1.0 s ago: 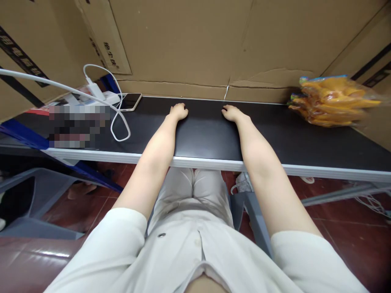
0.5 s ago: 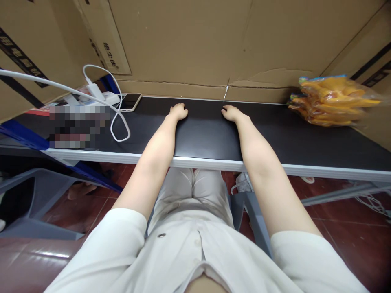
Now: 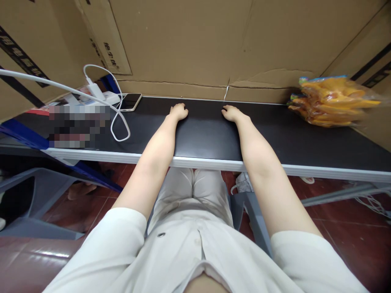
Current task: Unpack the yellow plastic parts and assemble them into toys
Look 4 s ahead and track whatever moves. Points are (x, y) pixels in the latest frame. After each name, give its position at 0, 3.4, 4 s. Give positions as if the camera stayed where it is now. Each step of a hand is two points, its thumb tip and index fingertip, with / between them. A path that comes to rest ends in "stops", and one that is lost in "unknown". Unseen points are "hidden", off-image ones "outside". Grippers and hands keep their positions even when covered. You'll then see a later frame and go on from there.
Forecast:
clear plastic bag with colorful header: (335, 90) (207, 103) (208, 101)
small bunch of yellow plastic toy parts: (335, 91) (206, 105) (207, 103)
left hand: (186, 110)/(184, 106) (192, 112)/(193, 104) (193, 99)/(195, 99)
right hand: (222, 111)/(223, 107) (223, 94)/(219, 102) (209, 109)/(209, 92)

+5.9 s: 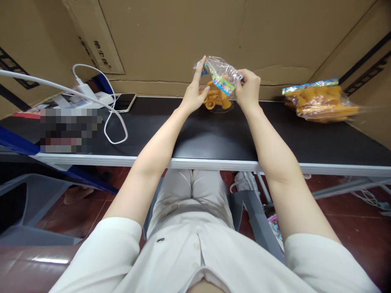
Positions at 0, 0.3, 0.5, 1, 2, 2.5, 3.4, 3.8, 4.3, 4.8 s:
clear plastic bag with colorful header: (218, 78) (217, 77) (209, 67) (201, 68) (217, 93) (211, 91) (211, 94) (212, 95) (206, 98) (208, 102)
small bunch of yellow plastic toy parts: (216, 98) (218, 104) (217, 103) (211, 103) stops
left hand: (203, 92)/(202, 59) (202, 97)/(200, 63) (195, 90)/(193, 49) (199, 79)/(190, 46) (198, 83)/(195, 92) (194, 88)/(191, 92) (191, 86)/(190, 94) (188, 94)/(189, 95) stops
right hand: (229, 75)/(226, 79) (225, 77)/(222, 71) (223, 80)/(223, 71) (222, 101)/(225, 96) (228, 81)/(231, 85) (221, 81)/(228, 88) (224, 83)/(229, 90) (227, 85)/(233, 90) (218, 98)/(224, 96) (220, 86)/(220, 92)

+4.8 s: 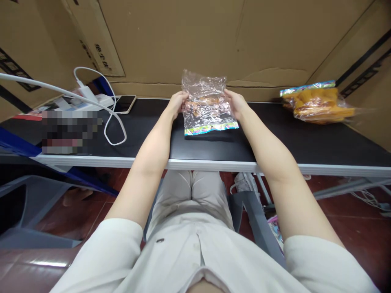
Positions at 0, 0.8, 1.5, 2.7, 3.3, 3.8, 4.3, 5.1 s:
clear plastic bag with colorful header: (207, 103) (204, 104) (212, 73) (213, 78) (221, 87) (217, 93) (211, 82) (206, 73)
left hand: (188, 94)/(188, 97) (182, 75)/(184, 87) (204, 105)/(201, 106) (200, 107)/(198, 110) (190, 103)/(188, 100) (194, 101)/(192, 101) (186, 91)/(186, 94) (181, 84)/(181, 91)
right hand: (218, 88)/(219, 94) (218, 98)/(224, 96) (222, 86)/(227, 91) (218, 92)/(223, 94) (231, 83)/(235, 90) (229, 80)/(228, 88) (226, 79)/(223, 91) unknown

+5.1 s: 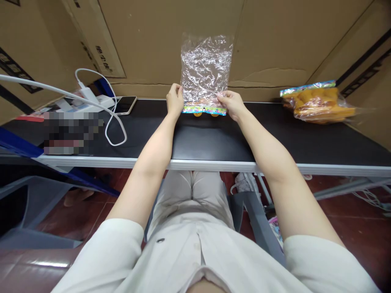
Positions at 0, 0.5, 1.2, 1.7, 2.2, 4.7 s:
clear plastic bag with colorful header: (206, 74) (221, 66) (225, 45) (172, 41) hidden (123, 90)
clear plastic bag with colorful header: (316, 103) (316, 103) (316, 103) (316, 103) (316, 103) (269, 72)
bunch of yellow plastic tubes and horns: (316, 103) (316, 103) (316, 103) (316, 103) (316, 103) (263, 72)
left hand: (181, 85)/(181, 91) (193, 96)/(194, 85) (208, 95)/(219, 79) (177, 85)/(184, 73) unknown

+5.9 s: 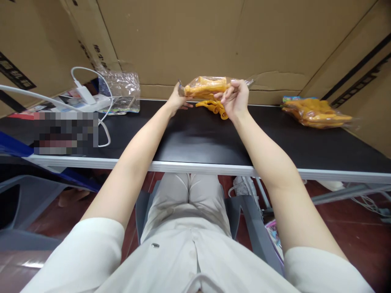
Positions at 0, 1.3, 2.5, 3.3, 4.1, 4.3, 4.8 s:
clear plastic bag with colorful header: (211, 87) (195, 94) (187, 85) (184, 76) (214, 46) (229, 35) (224, 28)
bunch of yellow plastic tubes and horns: (208, 87) (195, 98) (194, 99) (192, 99) (198, 105) stops
left hand: (194, 98)/(190, 84) (182, 93)/(182, 95) (181, 82)/(177, 80) (180, 80)/(178, 75) (190, 103)/(189, 103) (191, 111)/(190, 108) (188, 111)/(191, 100)
right hand: (229, 75)/(228, 94) (201, 84)/(201, 92) (197, 82)/(196, 79) (191, 90)/(193, 73) (220, 67)/(240, 37) (226, 66)/(255, 31) (219, 66)/(231, 39)

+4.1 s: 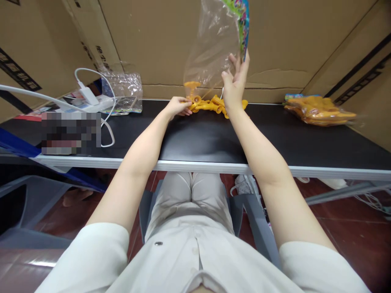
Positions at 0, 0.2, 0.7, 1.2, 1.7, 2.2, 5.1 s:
clear plastic bag with colorful header: (217, 45) (232, 33) (227, 27) (218, 36) (201, 74) (193, 83) (215, 71)
yellow T-shaped plastic part: (191, 90) (191, 90) (187, 88) (175, 93) hidden hidden hidden
left hand: (192, 103)/(191, 102) (193, 110)/(192, 108) (190, 110)/(193, 99) (187, 106)/(186, 96) (170, 73)/(187, 92) (181, 81)/(179, 87) (190, 83)/(181, 97)
right hand: (223, 66)/(242, 35) (229, 65)/(257, 28) (221, 64)/(233, 37) (219, 75)/(235, 42) (220, 65)/(210, 82) (210, 101)/(210, 100) (230, 71)/(227, 84)

